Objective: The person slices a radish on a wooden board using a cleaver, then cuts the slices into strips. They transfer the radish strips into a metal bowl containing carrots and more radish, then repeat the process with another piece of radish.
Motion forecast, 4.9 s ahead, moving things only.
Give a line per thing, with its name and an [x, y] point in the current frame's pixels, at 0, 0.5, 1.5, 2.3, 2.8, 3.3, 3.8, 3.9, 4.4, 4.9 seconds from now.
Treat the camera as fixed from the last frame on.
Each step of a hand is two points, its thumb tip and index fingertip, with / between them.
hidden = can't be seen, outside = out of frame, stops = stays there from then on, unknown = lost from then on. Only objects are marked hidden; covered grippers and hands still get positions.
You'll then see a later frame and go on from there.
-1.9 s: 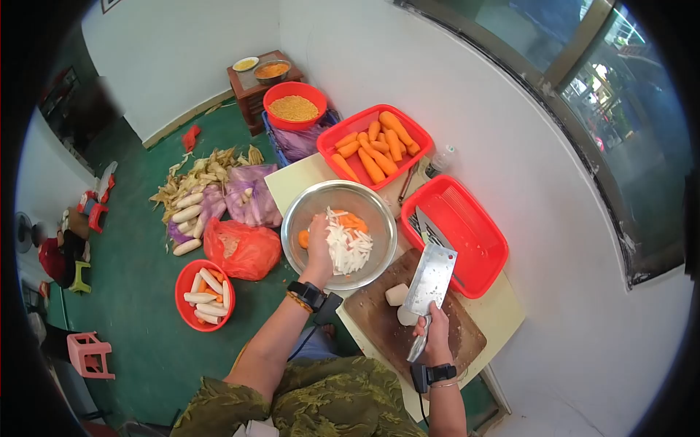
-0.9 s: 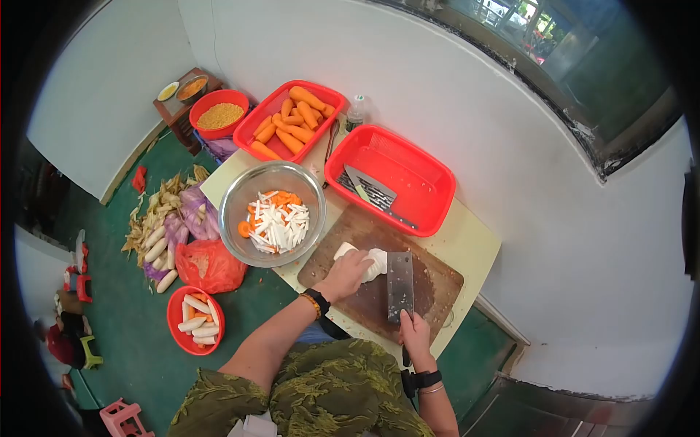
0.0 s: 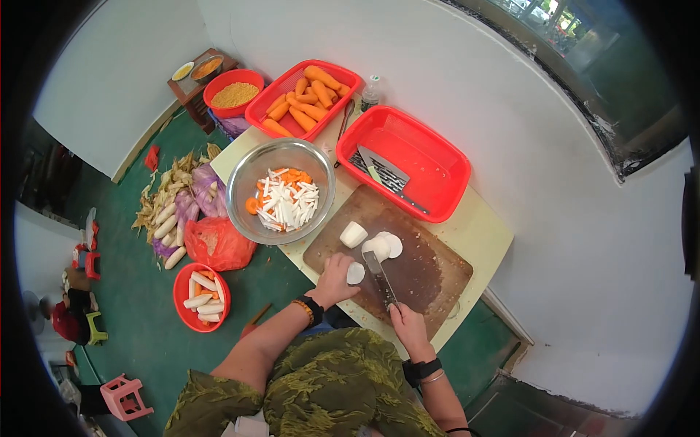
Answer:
steel cleaver: [381, 281] [375, 279] [370, 275] [366, 272] [369, 279] [364, 272] [364, 279] [361, 274] [362, 276] [359, 271]
left hand: [356, 284]/[355, 264] [352, 286]/[350, 262] [353, 284]/[349, 262] [347, 277]/[343, 265] [347, 277]/[341, 269] stops
right hand: [392, 307]/[395, 310] [387, 304]/[390, 307] [382, 299]/[388, 304] [377, 295]/[384, 301] [381, 303]/[388, 310] [376, 296]/[383, 302] [375, 302]/[384, 308] [371, 297]/[380, 303] [374, 299]/[382, 305] [370, 294]/[378, 301]

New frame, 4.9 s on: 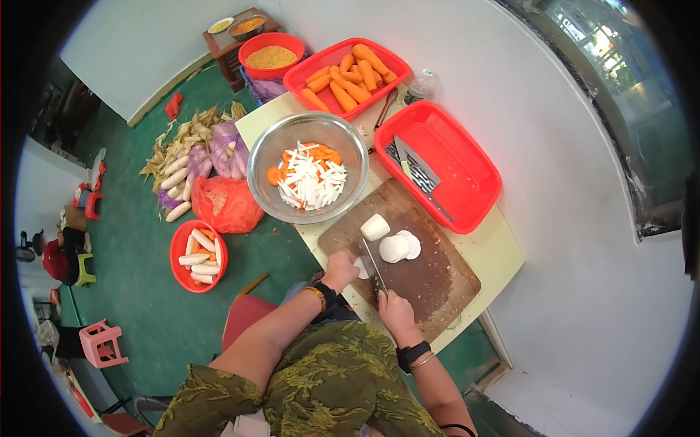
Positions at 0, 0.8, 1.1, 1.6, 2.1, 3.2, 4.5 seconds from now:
stack of white radish slices: [361, 268] [360, 269] [358, 269] [358, 270] [357, 270] [357, 271] [384, 269]
right hand: [380, 293]/[387, 301] [376, 294]/[382, 302] [380, 298]/[386, 305] [376, 294]/[383, 303] [377, 296]/[384, 303] [378, 297]/[385, 303] [394, 299]/[404, 287]

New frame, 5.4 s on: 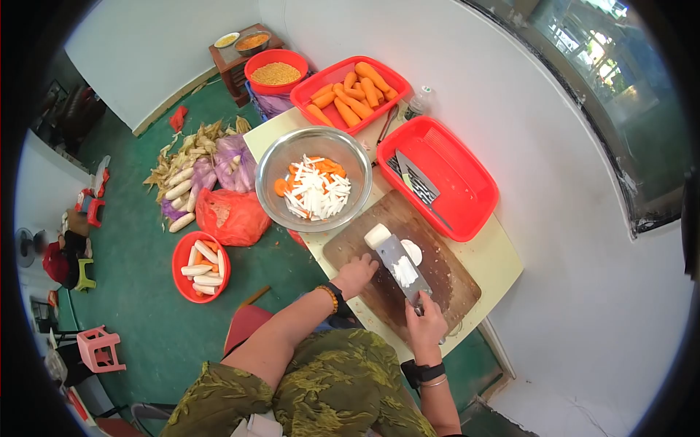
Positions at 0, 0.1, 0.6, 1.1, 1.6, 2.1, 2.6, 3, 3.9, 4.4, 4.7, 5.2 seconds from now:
steel cleaver: [404, 271] [402, 268] [393, 249] [367, 229] [357, 217] [359, 220] [396, 234] [422, 270] [421, 279] stops
stack of white radish slices: [405, 272] [404, 269] [394, 250] [356, 222] [344, 200] [335, 181] hidden hidden hidden hidden hidden hidden
stack of white radish slices: [396, 257] [396, 257] [396, 257] [396, 257] [396, 257] [396, 257] [396, 257] [398, 255] [398, 258] [395, 258] [391, 263] [386, 270]
left hand: [363, 279]/[371, 267] [363, 276]/[370, 264] [362, 273]/[366, 268] [330, 211]/[331, 200] [348, 225]/[361, 214] [330, 200]/[338, 191] [329, 193]/[334, 177] [389, 256]/[404, 237] [387, 261]/[406, 250] [381, 266]/[400, 254] [379, 266]/[393, 259] [379, 275]/[390, 268]
right hand: [409, 303]/[422, 293] [408, 300]/[421, 290] [401, 284]/[414, 272] [374, 258]/[381, 240] [361, 241]/[366, 223] [365, 247]/[369, 230] [401, 265]/[408, 259] [421, 298]/[422, 297] unknown

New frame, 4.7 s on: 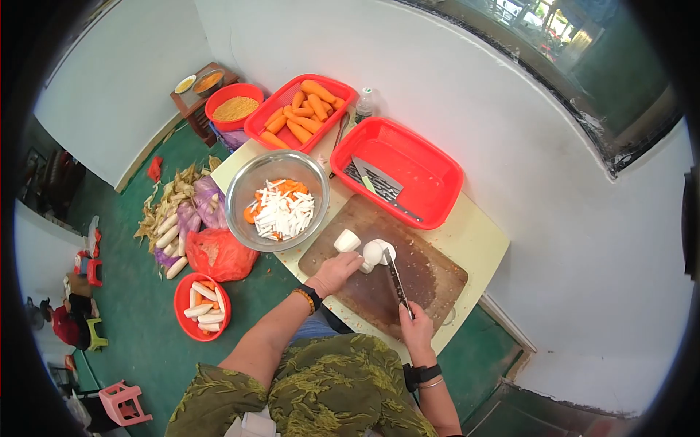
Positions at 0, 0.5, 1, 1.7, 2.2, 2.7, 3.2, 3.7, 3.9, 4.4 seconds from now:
steel cleaver: [396, 280] [394, 279] [394, 279] [370, 290] [362, 281] [362, 283] [357, 281] [354, 277] [357, 278] [361, 286]
stack of white radish slices: [365, 264] [363, 272] [358, 278] [352, 284] stops
left hand: [350, 270]/[362, 260] [353, 278]/[361, 269] [355, 288]/[362, 267] [356, 294]/[351, 269] [347, 282]/[341, 274] stops
right hand: [402, 307]/[407, 304] [402, 306]/[406, 303] [402, 306]/[406, 303] [386, 312]/[387, 308] [378, 305]/[380, 302] [377, 306]/[383, 311] [374, 304]/[380, 307] [370, 300]/[377, 305] [371, 301]/[378, 304] [376, 308]/[383, 312]

